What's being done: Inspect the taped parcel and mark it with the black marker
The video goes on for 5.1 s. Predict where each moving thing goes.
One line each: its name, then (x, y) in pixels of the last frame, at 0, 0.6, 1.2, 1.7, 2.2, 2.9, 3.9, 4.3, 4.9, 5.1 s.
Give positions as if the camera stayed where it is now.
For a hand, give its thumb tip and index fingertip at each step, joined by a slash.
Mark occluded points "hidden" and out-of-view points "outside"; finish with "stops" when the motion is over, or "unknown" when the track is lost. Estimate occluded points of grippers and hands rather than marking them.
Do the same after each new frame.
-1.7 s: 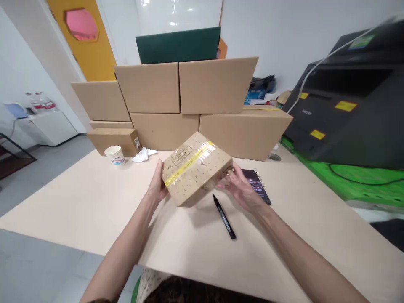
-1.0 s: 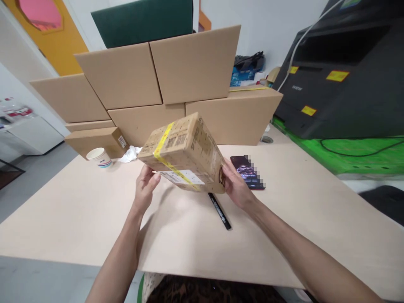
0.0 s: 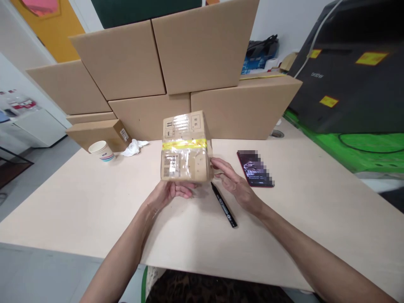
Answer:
cardboard parcel with yellow tape: (186, 149) (190, 149) (193, 153) (195, 156) (195, 160) (221, 152) (192, 167) (203, 166) (189, 174) (193, 170)
left hand: (175, 170)/(187, 180) (200, 188)/(175, 156) unknown
right hand: (222, 178)/(209, 160) (204, 199)/(198, 169) (223, 175)/(215, 167) (221, 157)/(210, 150) (229, 171)/(221, 146) (265, 148)/(247, 144) (229, 172)/(221, 157) (244, 164)/(228, 150) (238, 186)/(232, 157) (228, 185)/(225, 157)

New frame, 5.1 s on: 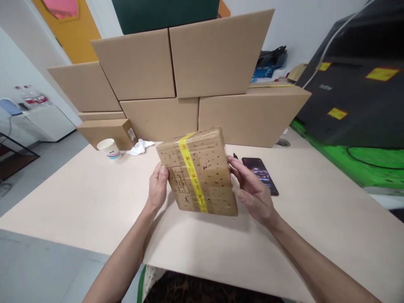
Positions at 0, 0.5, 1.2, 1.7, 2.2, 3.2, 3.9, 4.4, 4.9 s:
cardboard parcel with yellow tape: (199, 173) (211, 170) (200, 170) (215, 169) (208, 172) (201, 185) (223, 198) (220, 175) (215, 162)
left hand: (167, 167)/(174, 167) (181, 174)/(179, 155) (176, 171)/(189, 159) (191, 177)/(176, 157) (185, 176)/(196, 171) (175, 174)/(170, 152) (178, 170)/(179, 167) (185, 173)/(189, 160) (182, 175)/(184, 161)
right hand: (234, 189)/(232, 161) (234, 172)/(229, 156) (221, 174)/(213, 166) (238, 176)/(221, 174) (241, 170)/(218, 169) (224, 196)/(213, 166) (221, 159)/(212, 148) (233, 150)/(226, 151) unknown

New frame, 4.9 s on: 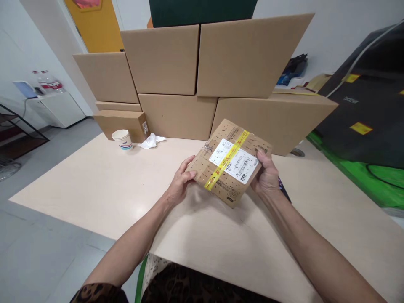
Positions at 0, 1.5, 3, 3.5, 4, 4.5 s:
cardboard parcel with yellow tape: (230, 162) (209, 161) (208, 171) stops
black marker: hidden hidden (298, 160) (259, 166) (266, 164) (251, 172)
left hand: (196, 171)/(196, 158) (187, 162)/(183, 152) (186, 159)/(186, 156) stops

